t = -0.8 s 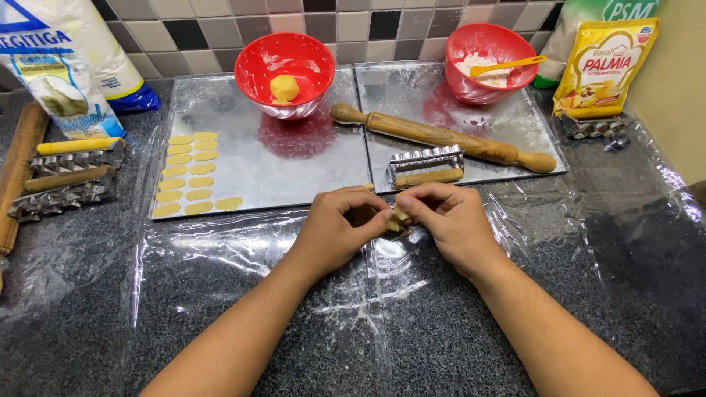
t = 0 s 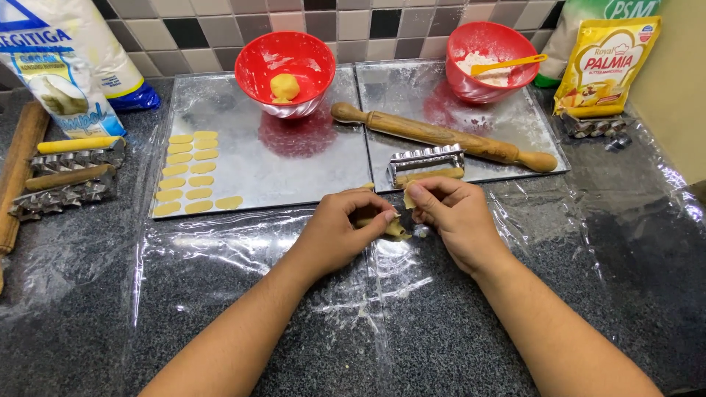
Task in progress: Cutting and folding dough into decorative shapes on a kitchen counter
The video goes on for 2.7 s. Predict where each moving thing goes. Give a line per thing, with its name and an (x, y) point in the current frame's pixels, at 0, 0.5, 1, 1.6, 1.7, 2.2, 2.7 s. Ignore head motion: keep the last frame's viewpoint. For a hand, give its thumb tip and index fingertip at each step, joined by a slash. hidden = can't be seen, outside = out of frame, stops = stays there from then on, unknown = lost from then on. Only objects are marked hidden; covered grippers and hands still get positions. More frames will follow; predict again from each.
small yellow dough piece: (409, 197) (404, 200) (398, 208) (401, 203) (399, 203) (385, 209) (378, 202)
crumpled strip of yellow dough: (393, 227) (394, 231) (390, 226) (374, 222) (378, 224) stops
left hand: (391, 218)/(393, 215) (394, 224)/(395, 220) (388, 213)/(391, 209) (391, 225)/(389, 222) (383, 221)/(386, 220) (382, 210)/(383, 189) (370, 198)/(363, 176)
right hand: (411, 185)/(407, 188) (406, 188)/(402, 191) (394, 206)/(397, 202) (400, 199)/(403, 194) (399, 198)/(400, 193) (387, 218)/(387, 187) (390, 198)/(392, 182)

